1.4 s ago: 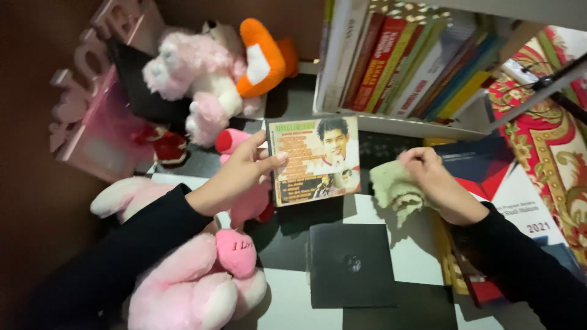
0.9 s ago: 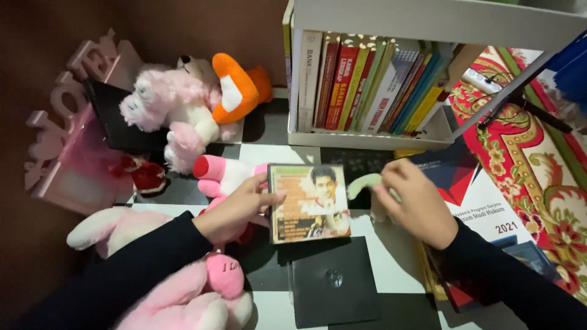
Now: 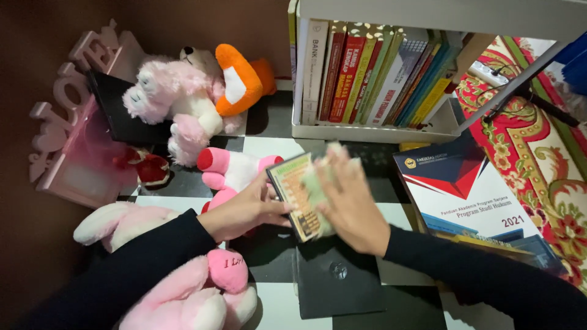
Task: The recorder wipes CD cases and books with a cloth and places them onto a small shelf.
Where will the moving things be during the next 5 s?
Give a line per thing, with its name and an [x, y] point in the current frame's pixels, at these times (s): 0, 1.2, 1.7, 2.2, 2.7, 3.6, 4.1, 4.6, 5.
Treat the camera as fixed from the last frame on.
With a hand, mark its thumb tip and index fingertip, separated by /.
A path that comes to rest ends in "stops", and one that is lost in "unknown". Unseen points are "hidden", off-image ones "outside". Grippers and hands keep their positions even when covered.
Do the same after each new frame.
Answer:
CD case with printed portrait cover and black back: [301, 195] [297, 196] [301, 180] [330, 174] [319, 181] [312, 192] [313, 197] [326, 184] [320, 196]
light green cloth: [326, 183] [331, 179] [316, 203] [361, 184] [393, 154] [335, 172] [326, 166] [308, 182] [337, 158]
left hand: [290, 207]/[293, 174] [288, 210]/[293, 167] [284, 206]/[290, 169] [300, 211]/[303, 175] [293, 211]/[302, 179] [288, 222]/[294, 184] [285, 225]/[295, 183] [282, 221]/[299, 187] [283, 219]/[301, 187]
right hand: [318, 206]/[320, 164] [308, 201]/[310, 157] [313, 242]/[288, 189] [354, 169]/[354, 173] [389, 150]/[376, 140] [310, 195]/[309, 149] [307, 189]/[305, 143] [296, 229]/[277, 186] [331, 161]/[334, 155]

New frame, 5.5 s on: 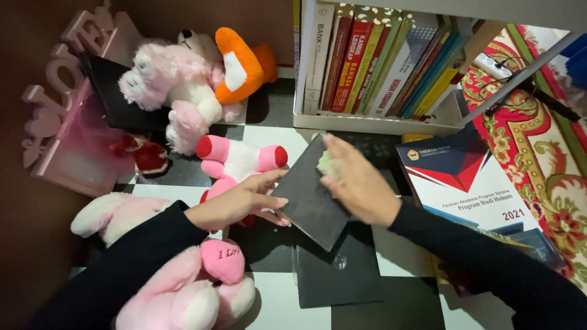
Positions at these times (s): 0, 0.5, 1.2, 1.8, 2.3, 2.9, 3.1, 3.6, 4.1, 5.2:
CD case with printed portrait cover and black back: [317, 192] [325, 185] [315, 166] [321, 178] [312, 181] [498, 81] outside outside outside outside
light green cloth: [330, 165] [319, 164] [356, 194] stops
left hand: [283, 201]/[297, 176] [284, 202]/[301, 179] [266, 190]/[281, 159] [260, 169]/[266, 139] [264, 170]/[278, 156] [296, 169]/[308, 154] [333, 137]/[348, 118] outside outside outside
right hand: [326, 177]/[330, 144] [298, 205]/[283, 163] [370, 166]/[362, 147] [346, 207]/[332, 190] [359, 207]/[344, 192] [569, 114]/[569, 103] outside outside outside outside

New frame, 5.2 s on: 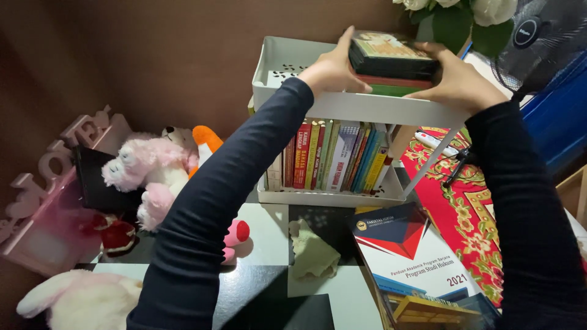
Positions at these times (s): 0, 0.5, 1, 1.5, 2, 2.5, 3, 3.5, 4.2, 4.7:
CD case with printed portrait cover and black back: [391, 48] [392, 49] [386, 48] [380, 50] [382, 50] [385, 53] [391, 60] hidden hidden hidden
plain black CD case: [295, 314] [295, 314] [295, 314] [295, 314] [295, 314] [295, 314] [295, 314] [295, 314] outside [281, 264]
left hand: [370, 90]/[355, 26] [374, 87]/[357, 62] [376, 48]/[355, 60] [369, 80]/[334, 43] [370, 65]/[344, 62] [372, 72]/[345, 49] [299, 209]/[320, 185] [271, 303]/[268, 287] [269, 278]/[263, 275] [248, 238]/[273, 263]
right hand: [409, 99]/[423, 44] [410, 99]/[426, 48] [415, 68]/[417, 81] [404, 79]/[426, 86] [403, 81]/[426, 84] [408, 82]/[431, 79] [411, 163]/[423, 145] [308, 299]/[302, 269] outside/[306, 299] [317, 288]/[314, 285]

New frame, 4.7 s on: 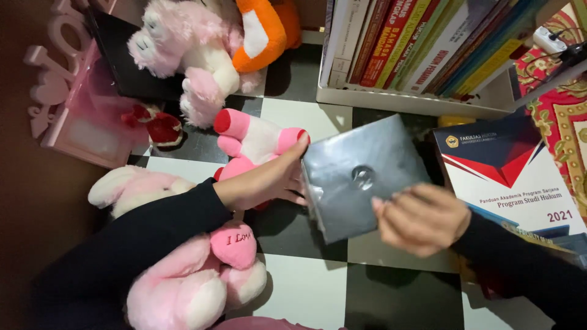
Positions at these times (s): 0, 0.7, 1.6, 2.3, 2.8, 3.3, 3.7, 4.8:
plain black CD case: [365, 178] [335, 132] [341, 167] [348, 161] [339, 164] [335, 180] [334, 172] [343, 183]
light green cloth: [381, 170] [384, 171] [433, 126] [320, 167] [326, 151] [348, 145] [369, 164] [334, 152]
left hand: [306, 143]/[328, 172] [297, 130]/[298, 123] [305, 184]/[320, 156] [304, 188]/[319, 157] [303, 186]/[316, 147] [308, 193]/[325, 154] [303, 190]/[320, 157] [299, 195]/[313, 166]
right hand: [383, 204]/[380, 200] [383, 178]/[395, 146] [469, 103]/[450, 108] [313, 201]/[302, 156] [313, 185]/[311, 135] [332, 173]/[339, 123] [342, 213]/[335, 166] [305, 193]/[304, 144]

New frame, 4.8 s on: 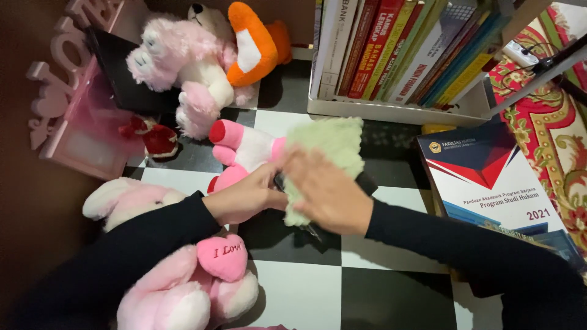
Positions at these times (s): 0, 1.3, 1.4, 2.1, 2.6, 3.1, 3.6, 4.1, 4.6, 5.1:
plain black CD case: [330, 188] [337, 180] [334, 176] [331, 171] [325, 168] [324, 164] [330, 163] [319, 166] [322, 151] [331, 166]
light green cloth: [323, 160] [384, 136] [398, 117] [337, 160] [341, 170] [338, 183] [309, 186] [351, 191] [366, 221] [366, 221]
left hand: [290, 203]/[304, 175] [301, 199]/[308, 151] [299, 195]/[310, 150] [297, 208]/[313, 159] [293, 205]/[311, 168] [285, 204]/[306, 155] [280, 203]/[302, 163] [276, 198]/[295, 170] [279, 188]/[300, 139] [270, 184]/[306, 162]
right hand: [296, 201]/[293, 153] [387, 133]/[377, 133] [415, 108]/[401, 129] [315, 179]/[318, 131] [335, 184]/[344, 138] [332, 219]/[321, 177] [303, 220]/[280, 189] [383, 187]/[359, 161] [377, 205]/[392, 138] [371, 174]/[366, 141]

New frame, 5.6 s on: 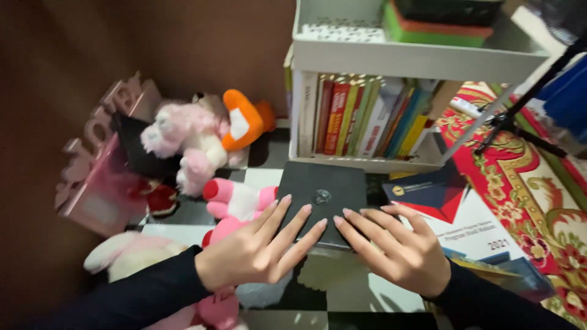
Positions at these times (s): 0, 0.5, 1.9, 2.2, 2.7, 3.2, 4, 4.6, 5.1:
plain black CD case: [321, 202] [437, 109] outside outside outside [449, 5] hidden hidden hidden
pink plush rabbit with heart: [170, 298] [170, 298] [170, 298] [170, 298] [170, 298] [170, 298] [170, 298] [216, 313] [273, 302]
left hand: [298, 244]/[318, 219] [361, 166]/[379, 132] outside outside [418, 16]/outside [281, 161]/[290, 133] [143, 233]/[148, 219] [120, 232]/[123, 222] [182, 256]/[189, 251]
right hand: [362, 235]/[343, 216] [504, 144]/[492, 127] [474, 6]/outside [477, 6]/outside [483, 13]/outside [485, 128]/[493, 111] outside/[175, 326] [258, 279]/[231, 263] [244, 203]/[221, 186]

